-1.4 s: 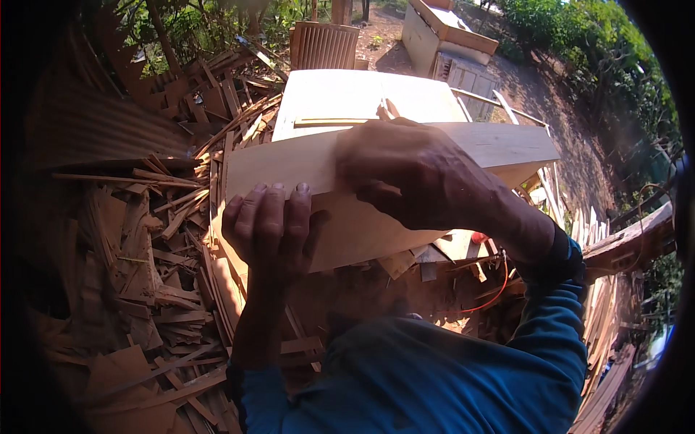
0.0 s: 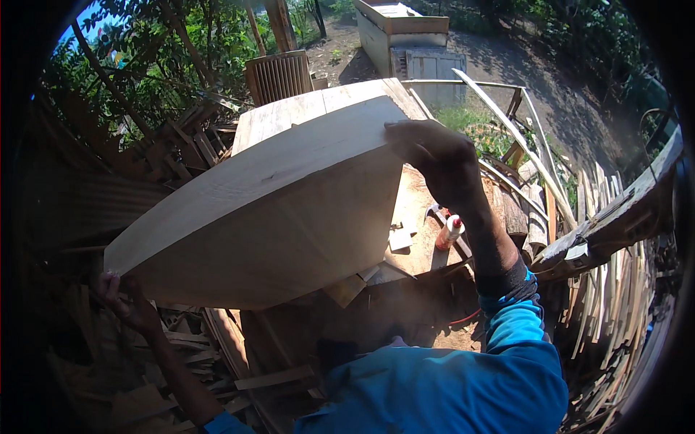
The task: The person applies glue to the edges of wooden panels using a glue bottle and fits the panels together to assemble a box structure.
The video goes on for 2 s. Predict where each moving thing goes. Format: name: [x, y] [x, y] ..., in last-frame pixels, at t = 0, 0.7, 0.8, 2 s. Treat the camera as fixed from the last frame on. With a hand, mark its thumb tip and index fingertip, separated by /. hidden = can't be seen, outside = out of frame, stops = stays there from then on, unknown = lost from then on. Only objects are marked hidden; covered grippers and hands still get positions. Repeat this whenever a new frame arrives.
large light wooden box panel: [277, 217] [267, 222] [269, 221] [147, 282]
left hand: [127, 277]/[117, 277] [128, 280]/[104, 271] [120, 285]/[97, 272] [127, 241]/[142, 223]
right hand: [405, 154]/[386, 135] [453, 135]/[442, 119] [457, 132]/[446, 115] [148, 269]/[112, 256]

